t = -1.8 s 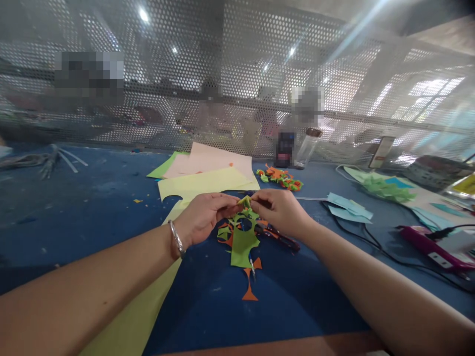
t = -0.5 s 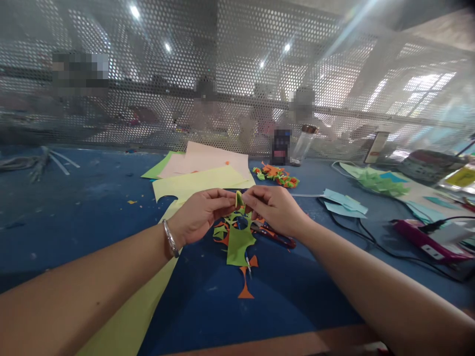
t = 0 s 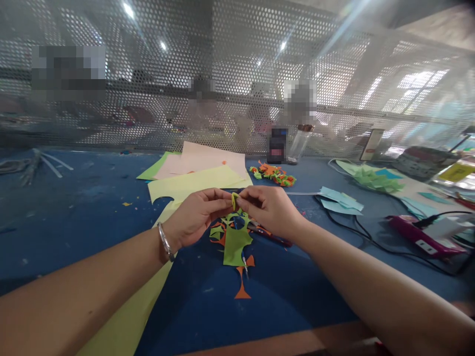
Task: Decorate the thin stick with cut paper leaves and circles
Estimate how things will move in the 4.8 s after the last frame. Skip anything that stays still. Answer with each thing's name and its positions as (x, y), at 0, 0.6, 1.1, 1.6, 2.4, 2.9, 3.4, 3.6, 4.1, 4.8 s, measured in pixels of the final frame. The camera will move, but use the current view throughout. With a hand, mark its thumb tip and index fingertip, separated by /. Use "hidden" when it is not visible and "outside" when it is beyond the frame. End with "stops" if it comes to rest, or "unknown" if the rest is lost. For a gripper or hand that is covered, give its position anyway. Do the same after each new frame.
small folded green and yellow paper piece: (235, 201) (238, 201) (232, 197) (231, 201) (215, 236) stops
green paper scrap with cutouts: (236, 245) (236, 245) (236, 245) (236, 245) (236, 245) (235, 248) (232, 234) (238, 228) (220, 195) (218, 192)
left hand: (234, 202)/(232, 200) (241, 206)/(233, 204) (235, 205)/(229, 200) (236, 202)/(230, 209) (221, 233)/(212, 235) (222, 235)/(219, 229) (231, 215)/(228, 214) (235, 226)/(234, 202) (231, 207)/(228, 207) (229, 193)/(230, 195)
right hand: (239, 202)/(240, 209) (239, 201)/(246, 215) (236, 202)/(242, 213) (235, 205)/(240, 215) (253, 213)/(259, 218) (245, 222)/(249, 224) (244, 206)/(248, 208) (245, 199)/(249, 201) (252, 228)/(259, 225) (261, 217)/(265, 218)

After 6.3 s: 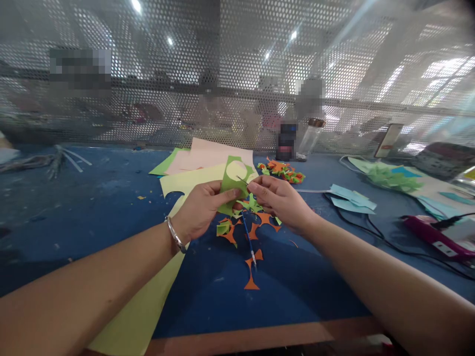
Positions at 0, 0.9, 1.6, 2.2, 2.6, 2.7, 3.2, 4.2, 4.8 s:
green paper scrap with cutouts: (235, 182) (237, 196) (219, 181) (245, 236) stops
dark red-handled scissors: (250, 187) (249, 194) (266, 198) (270, 200) (270, 199) (269, 199) (269, 202) (268, 202) (251, 196)
long wide yellow paper strip: (147, 292) (147, 292) (147, 292) (147, 292) (147, 292) (147, 292) (147, 292) (161, 279) hidden
left hand: (245, 191)/(245, 187) (247, 208)/(245, 206) (227, 185)/(226, 178) (205, 201)/(199, 194) (204, 213)/(202, 198) (203, 216)/(201, 199) (203, 213)/(201, 183) (196, 211)/(196, 201) (221, 218)/(224, 193)
right hand: (249, 183)/(252, 193) (246, 190)/(257, 203) (251, 203)/(264, 206) (258, 204)/(271, 205) (257, 206)/(270, 206) (257, 206)/(270, 205) (255, 211)/(268, 208) (253, 208)/(266, 205) (241, 205)/(252, 204)

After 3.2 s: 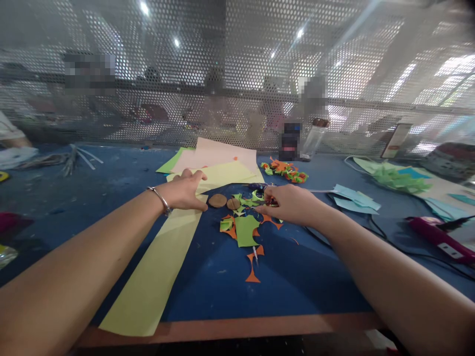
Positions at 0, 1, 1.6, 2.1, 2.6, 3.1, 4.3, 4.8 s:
dark red-handled scissors: (270, 199) (269, 198) (253, 191) (254, 184) (253, 177) (253, 182) (253, 184) (252, 186)
long wide yellow paper strip: (163, 260) (169, 262) (186, 272) (206, 258) (206, 247) (203, 246) (203, 246) (201, 249)
left hand: (207, 209)/(206, 180) (200, 207)/(201, 198) (224, 212)/(228, 189) (245, 203)/(245, 193) (242, 192)/(242, 190) (240, 190)/(242, 189) (241, 190)/(242, 192) (243, 193)/(244, 195)
right hand: (257, 208)/(270, 205) (255, 205)/(268, 202) (243, 201)/(254, 200) (245, 196)/(250, 199) (252, 183)/(257, 193) (251, 188)/(263, 199) (252, 188)/(270, 201) (251, 190)/(270, 203)

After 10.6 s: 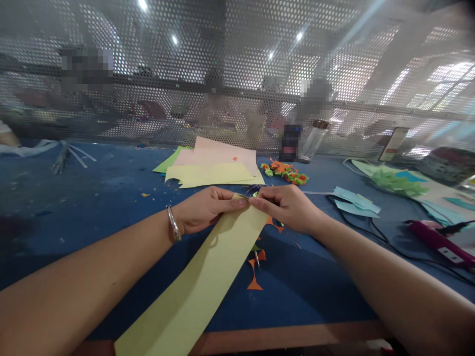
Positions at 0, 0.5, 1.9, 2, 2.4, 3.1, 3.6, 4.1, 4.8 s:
dark red-handled scissors: (252, 197) (252, 198) (266, 203) (266, 205) (263, 212) (263, 215) hidden hidden (278, 230)
long wide yellow paper strip: (204, 272) (203, 271) (168, 237) (165, 238) (155, 277) stops
thin yellow paper sliver: (252, 188) (253, 187) hidden hidden hidden (241, 203) (250, 201) (247, 202) (249, 197)
left hand: (251, 203)/(251, 213) (252, 204)/(251, 215) (204, 184)/(202, 186) (201, 183)/(203, 179) (254, 231)/(255, 227) (245, 191)/(244, 199) (252, 199)/(250, 199) (254, 206)/(250, 198) (252, 194)/(253, 209)
right hand: (251, 201)/(266, 214) (251, 202)/(266, 214) (253, 207)/(275, 213) (255, 209)/(275, 214) (260, 213)/(274, 216) (261, 216)/(277, 222) (254, 206)/(257, 204) (253, 205)/(251, 208) (257, 199)/(252, 201)

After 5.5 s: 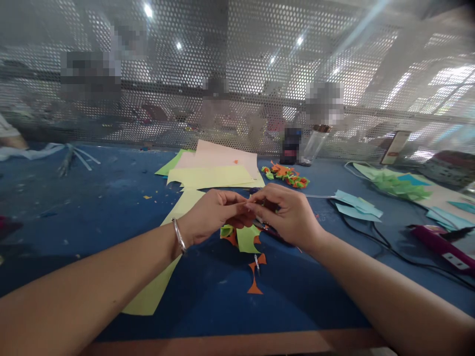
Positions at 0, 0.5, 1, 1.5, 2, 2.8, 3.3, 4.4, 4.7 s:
right hand: (251, 205)/(248, 207) (248, 206)/(251, 206) (251, 203)/(254, 200) (251, 204)/(255, 200) (258, 196)/(254, 193) (253, 207)/(249, 206) (253, 211)/(245, 211) (248, 204)/(249, 200) (248, 204)/(250, 194)

